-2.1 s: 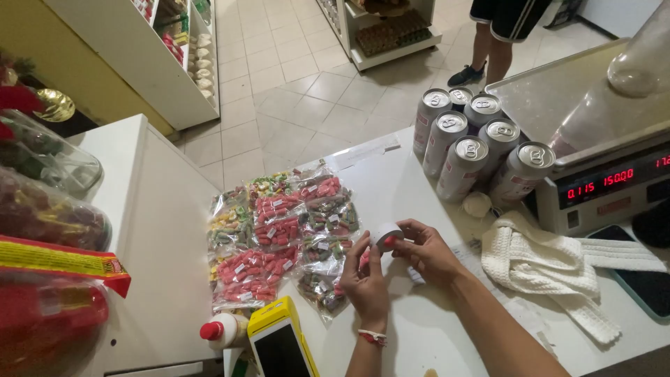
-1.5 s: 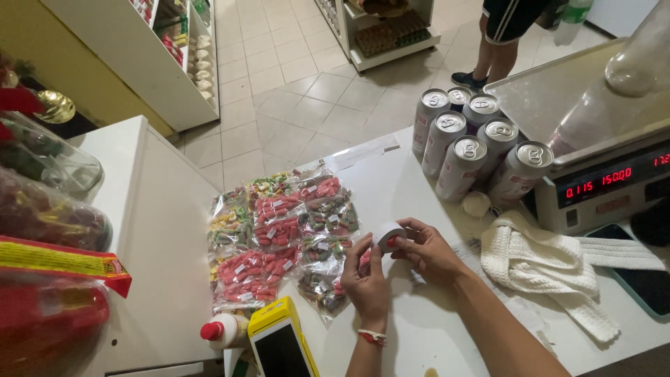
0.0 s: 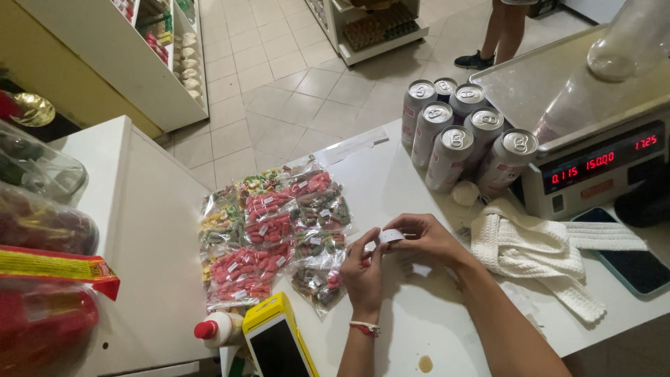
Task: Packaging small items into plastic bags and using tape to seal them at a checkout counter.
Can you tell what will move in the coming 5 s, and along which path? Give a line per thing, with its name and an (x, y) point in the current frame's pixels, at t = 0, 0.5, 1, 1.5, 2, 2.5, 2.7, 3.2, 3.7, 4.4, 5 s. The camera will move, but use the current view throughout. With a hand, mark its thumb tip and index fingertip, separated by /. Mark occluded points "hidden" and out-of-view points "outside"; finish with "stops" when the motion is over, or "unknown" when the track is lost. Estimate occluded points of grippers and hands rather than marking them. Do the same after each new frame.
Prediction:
small roll of white tape: (390, 238) (392, 237) (394, 234) (394, 238) (384, 231) (383, 232) (385, 231) (378, 234) (391, 222) (392, 228) (388, 231)
left hand: (384, 244)/(376, 230) (383, 243)/(374, 230) (388, 246)/(382, 233) (392, 247)/(383, 238) (382, 242)/(372, 235) (385, 243)/(370, 228) (389, 245)/(370, 228) (388, 243)/(372, 229) (384, 246)/(370, 225) (395, 252)/(390, 229) (389, 246)/(378, 228)
right hand: (390, 245)/(384, 232) (396, 241)/(391, 228) (399, 239)/(393, 225) (396, 238)/(392, 225) (395, 228)/(391, 221) (396, 230)/(390, 221) (393, 235)/(386, 220) (381, 237)/(376, 218) (392, 224)/(386, 205) (401, 225)/(396, 210) (390, 230)/(388, 218)

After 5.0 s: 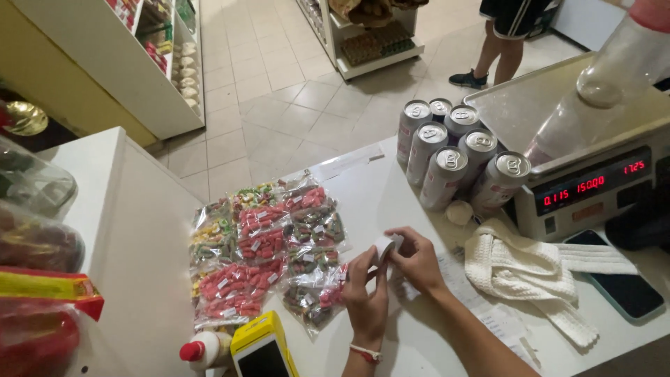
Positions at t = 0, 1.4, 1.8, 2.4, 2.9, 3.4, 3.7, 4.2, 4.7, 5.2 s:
small roll of white tape: (384, 249) (394, 241) (378, 240) stops
left hand: (385, 265)/(374, 247) (393, 259)/(382, 232) (375, 249)/(365, 231) (371, 247)/(359, 232) (367, 249)/(359, 234) (370, 248)/(361, 233) (373, 251)/(362, 235) stops
right hand: (387, 248)/(384, 236) (402, 243)/(402, 226) (380, 241)/(375, 228) (378, 237)/(378, 233) (377, 238)/(377, 233) (379, 237)/(377, 230) (380, 240)/(371, 224) (378, 244)/(377, 232) (375, 238)/(370, 219) (385, 233)/(379, 216)

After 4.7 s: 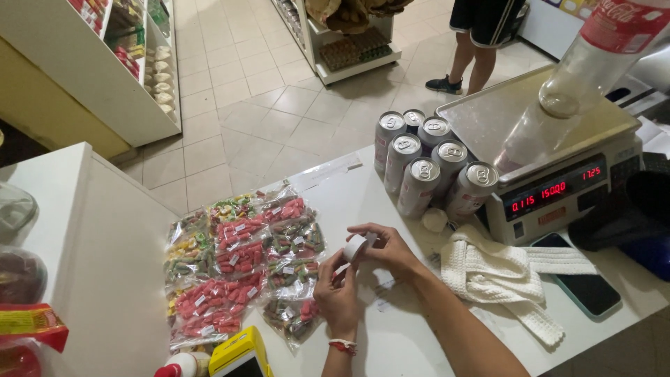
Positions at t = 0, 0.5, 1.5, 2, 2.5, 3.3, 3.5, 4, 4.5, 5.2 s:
small roll of white tape: (356, 247) (353, 248) (356, 247) (445, 169) (470, 151) (410, 166) (356, 193) (368, 249) (365, 246) (362, 244)
left hand: (355, 266)/(343, 250) (355, 264)/(342, 251) (357, 264)/(344, 251) (365, 262)/(349, 243) (357, 260)/(349, 245) (354, 254)/(350, 242) (355, 253)/(350, 242) (369, 260)/(363, 245) (370, 255)/(360, 246) (367, 253)/(359, 248)
right hand: (353, 251)/(348, 231) (361, 246)/(356, 228) (359, 253)/(354, 234) (447, 181)/(433, 176) (476, 166)/(450, 159) (412, 176)/(404, 174) (354, 202)/(362, 191) (376, 250)/(376, 240) (371, 244)/(369, 237) (367, 238)/(362, 234)

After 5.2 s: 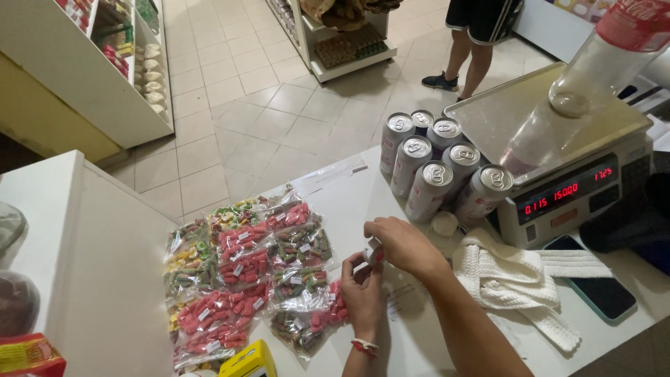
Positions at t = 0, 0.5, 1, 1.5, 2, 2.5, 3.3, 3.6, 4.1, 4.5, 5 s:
small roll of white tape: (373, 250) (371, 253) (371, 253) (371, 256) (372, 258) (371, 256) (367, 216) (437, 160) (373, 246) (382, 243) (375, 244)
left hand: (380, 260)/(371, 255) (379, 258)/(368, 256) (378, 262)/(365, 254) (378, 262)/(365, 255) (377, 266)/(365, 253) (381, 259)/(365, 250) (369, 257)/(350, 246) (367, 257)/(342, 245) (377, 262)/(360, 245) (379, 258)/(375, 249) (376, 260)/(365, 243)
right hand: (378, 244)/(372, 239) (377, 251)/(369, 240) (374, 246)/(371, 240) (373, 251)/(372, 241) (377, 255)/(379, 246) (382, 250)/(380, 247) (375, 219)/(370, 204) (433, 170)/(422, 165) (384, 250)/(374, 238) (385, 244)/(384, 237) (375, 246)/(377, 237)

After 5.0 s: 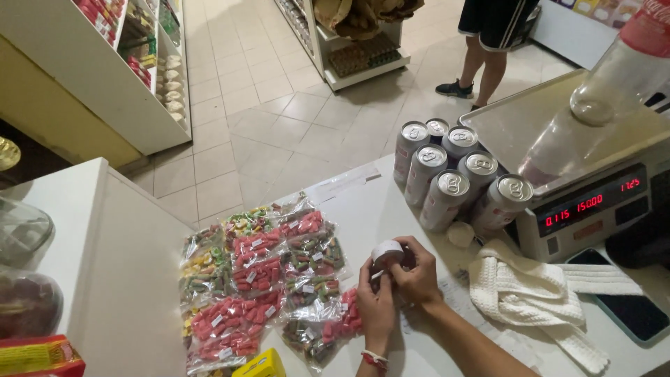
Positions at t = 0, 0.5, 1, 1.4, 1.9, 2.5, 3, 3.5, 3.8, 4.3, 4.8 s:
left hand: (388, 271)/(378, 254) (379, 267)/(381, 260) (379, 268)/(379, 261) (378, 268)/(380, 263) (381, 269)/(384, 265) (383, 270)/(387, 265) (380, 269)/(383, 263) (380, 268)/(384, 263) (375, 268)/(382, 262) (382, 267)/(380, 258) (388, 269)/(380, 256)
right hand: (387, 258)/(389, 248) (391, 255)/(384, 247) (388, 249)/(390, 261) (393, 247)/(381, 242) (395, 249)/(381, 246) (395, 249)/(400, 248) (393, 255)/(398, 253) (390, 259)/(395, 256) (392, 254)/(393, 253) (485, 202)/(464, 175) (383, 262)/(382, 252)

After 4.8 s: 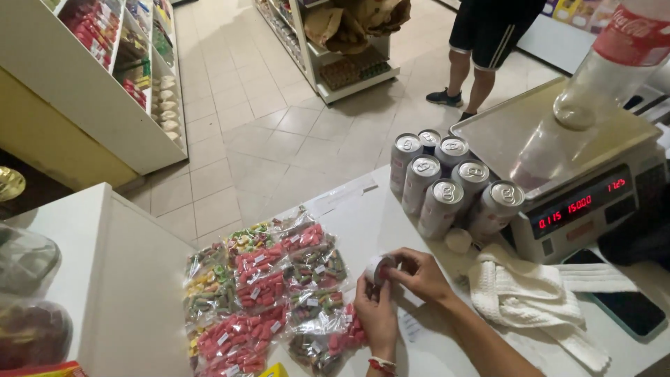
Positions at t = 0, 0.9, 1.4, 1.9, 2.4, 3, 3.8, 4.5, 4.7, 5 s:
left hand: (390, 278)/(381, 266) (393, 275)/(378, 265) (393, 278)/(376, 265) (395, 276)/(374, 259) (392, 278)/(369, 257) (386, 280)/(370, 253) (380, 278)/(373, 261) (380, 276)/(375, 262) (389, 279)/(378, 266) (384, 278)/(382, 272)
right hand: (384, 272)/(383, 261) (389, 269)/(385, 259) (396, 260)/(396, 251) (397, 257)/(399, 249) (394, 262)/(396, 261) (386, 271)/(386, 265) (401, 252)/(399, 246) (386, 264)/(387, 264) (388, 265)/(386, 259) (385, 269)/(387, 261)

